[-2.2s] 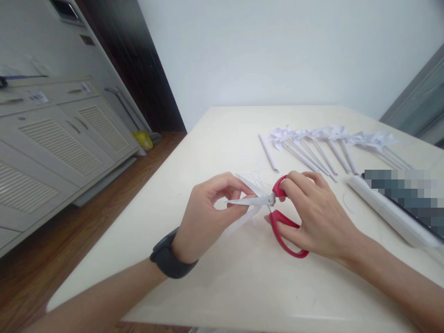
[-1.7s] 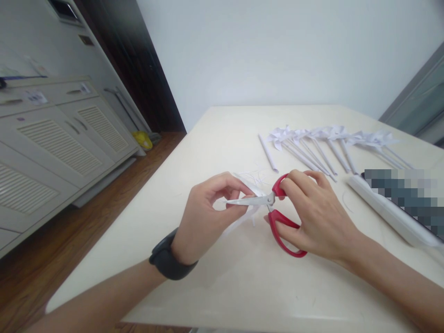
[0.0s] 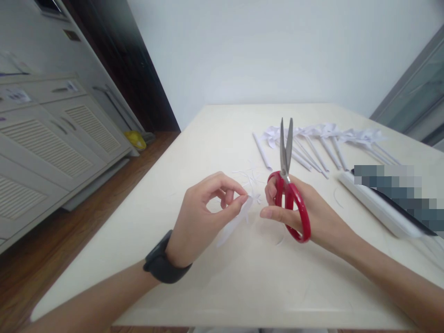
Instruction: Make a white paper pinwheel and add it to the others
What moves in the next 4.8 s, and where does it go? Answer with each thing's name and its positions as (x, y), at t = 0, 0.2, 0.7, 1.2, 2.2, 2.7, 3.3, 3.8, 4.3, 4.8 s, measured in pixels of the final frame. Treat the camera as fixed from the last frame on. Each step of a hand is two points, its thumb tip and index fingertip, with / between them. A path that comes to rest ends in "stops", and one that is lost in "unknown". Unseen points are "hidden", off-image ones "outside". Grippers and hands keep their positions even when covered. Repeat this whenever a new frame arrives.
red-handled scissors: (286, 179) (287, 178) (278, 187) (285, 177) (280, 176) (303, 161) (289, 196) (286, 199) (288, 198) (262, 201)
white paper square with slits: (236, 222) (237, 223) (241, 187) (249, 207) (252, 213) (244, 211) (245, 242) (240, 242) (241, 245) (237, 236)
left hand: (242, 195)/(243, 198) (243, 201)/(246, 204) (246, 210)/(253, 211) (243, 200)/(253, 192) (269, 244)/(264, 240) (251, 205)/(257, 207) (256, 214)/(260, 214) (256, 214)/(262, 211) (253, 211)/(256, 214) (249, 208)/(253, 209)
right hand: (263, 210)/(277, 204) (261, 215)/(278, 202) (263, 218)/(270, 210) (272, 209)/(276, 201) (273, 203)/(274, 195) (280, 186)/(287, 193) (262, 216)/(267, 215) (261, 219)/(265, 219) (264, 216)/(268, 215) (263, 218)/(269, 208)

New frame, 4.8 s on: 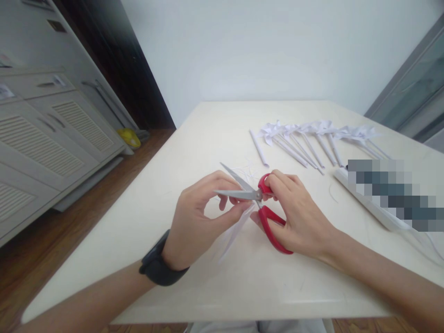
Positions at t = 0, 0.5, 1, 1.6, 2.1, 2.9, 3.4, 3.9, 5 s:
white paper square with slits: (234, 232) (234, 229) (234, 226) (230, 227) (228, 227) (229, 223) (225, 227) stops
left hand: (245, 204)/(250, 205) (242, 200)/(246, 201) (240, 199)/(241, 200) (239, 199)/(242, 201) (238, 195)/(244, 196) (240, 196)/(240, 198) (238, 193)/(242, 196) (242, 192)/(242, 194) (242, 195)/(240, 197)

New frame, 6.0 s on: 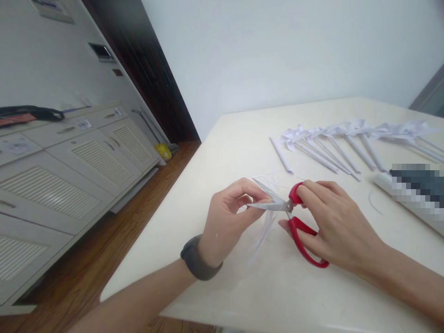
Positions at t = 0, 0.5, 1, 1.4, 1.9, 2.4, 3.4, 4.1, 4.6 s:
red-handled scissors: (289, 208) (289, 209) (289, 210) (289, 209) (289, 207) (297, 186) (308, 176) (305, 179) (301, 183)
white paper square with slits: (262, 233) (262, 232) (260, 233) (259, 233) (259, 231) (258, 225) (263, 215) (266, 214) (273, 221)
left hand: (271, 203)/(269, 205) (271, 205)/(271, 207) (272, 205)/(272, 208) (272, 205)/(271, 207) (271, 201)/(272, 203) (265, 192)/(266, 198) (254, 183)/(249, 185) (259, 185)/(249, 180) (276, 211)/(285, 196)
right hand: (289, 219)/(296, 211) (287, 224)/(295, 215) (286, 223)/(297, 216) (287, 220)/(302, 217) (289, 216)/(306, 219) (288, 207)/(304, 215) (300, 201)/(308, 215) (299, 204)/(302, 210) (297, 211)/(297, 215)

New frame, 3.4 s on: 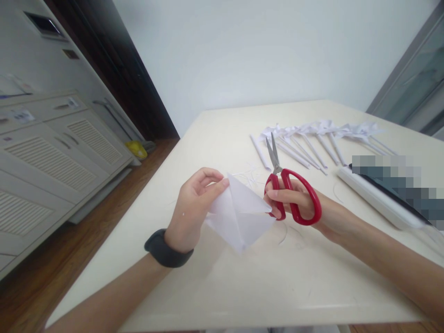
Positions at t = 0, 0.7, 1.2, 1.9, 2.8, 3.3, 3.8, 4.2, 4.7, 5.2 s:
red-handled scissors: (279, 172) (276, 175) (273, 179) (270, 182) (280, 182) (278, 186) (276, 188) (275, 191) (279, 188) (266, 196)
white paper square with slits: (237, 213) (240, 212) (247, 218) (248, 231) (256, 257) (242, 254) (242, 245) (239, 244) (238, 241) (230, 239)
left hand: (229, 181)/(224, 183) (233, 182)/(225, 178) (249, 208)/(256, 193) (254, 212)/(259, 211) (258, 209)/(256, 210) (258, 212)/(256, 214) (254, 209)/(255, 212) (251, 210)/(254, 213) (251, 209)/(253, 211) (245, 204)/(250, 208)
right hand: (271, 196)/(278, 209) (271, 200)/(274, 205) (269, 207)/(270, 210) (264, 209)/(267, 218) (260, 211)/(268, 214) (261, 214)/(264, 216) (261, 211)/(266, 215) (261, 213)/(265, 216) (267, 212)/(270, 214) (262, 212)/(276, 209)

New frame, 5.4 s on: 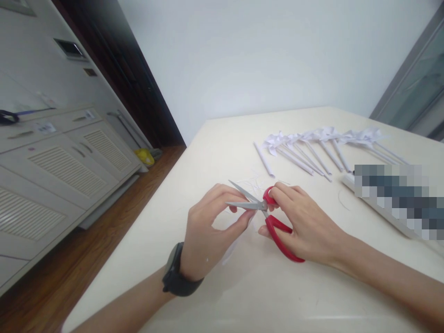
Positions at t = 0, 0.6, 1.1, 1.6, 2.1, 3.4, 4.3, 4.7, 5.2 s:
red-handled scissors: (264, 207) (266, 209) (266, 210) (267, 211) (269, 207) (269, 211) (285, 181) stops
white paper square with slits: (230, 248) (234, 231) (237, 232) (239, 235) (239, 234) (239, 235) (248, 230) (245, 223) (243, 219)
left hand: (247, 212)/(254, 211) (244, 207)/(246, 208) (242, 210)/(248, 210) (245, 212)/(250, 211) (246, 209)/(249, 209) (245, 210)/(250, 211) (243, 196)/(236, 196) (237, 190)/(228, 182) (236, 191)/(226, 181)
right hand: (266, 226)/(269, 212) (272, 221)/(271, 210) (271, 222)/(273, 210) (266, 222)/(274, 213) (274, 218)/(279, 212) (275, 219)/(280, 215) (274, 210)/(283, 213) (275, 214)/(285, 209) (278, 215)/(284, 208)

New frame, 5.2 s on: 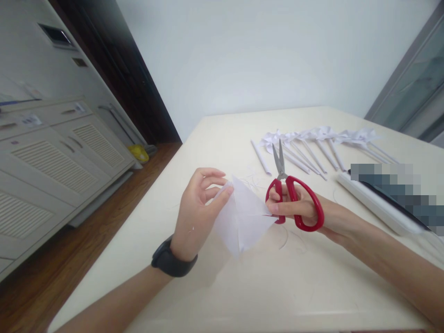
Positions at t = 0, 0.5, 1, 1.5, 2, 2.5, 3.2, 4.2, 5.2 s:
red-handled scissors: (283, 179) (281, 183) (278, 184) (279, 184) (268, 198) (270, 199) (276, 201) (281, 199) (288, 199)
white paper square with slits: (240, 216) (254, 228) (249, 238) (249, 239) (202, 299) (202, 299) (267, 276) (259, 273) (259, 264)
left hand: (233, 188)/(224, 178) (257, 220)/(270, 205) (261, 221)/(266, 214) (255, 215)/(259, 215) (251, 204)/(249, 205) (216, 243)/(212, 244) (257, 226)/(255, 230) (257, 219)/(256, 225) (255, 219)/(256, 226)
right hand: (275, 213)/(282, 206) (273, 218)/(284, 211) (270, 217)/(282, 213) (269, 218)/(281, 214) (260, 215)/(277, 216) (265, 215)/(274, 216) (262, 225)/(269, 220) (260, 224)/(272, 218) (264, 226)/(274, 217)

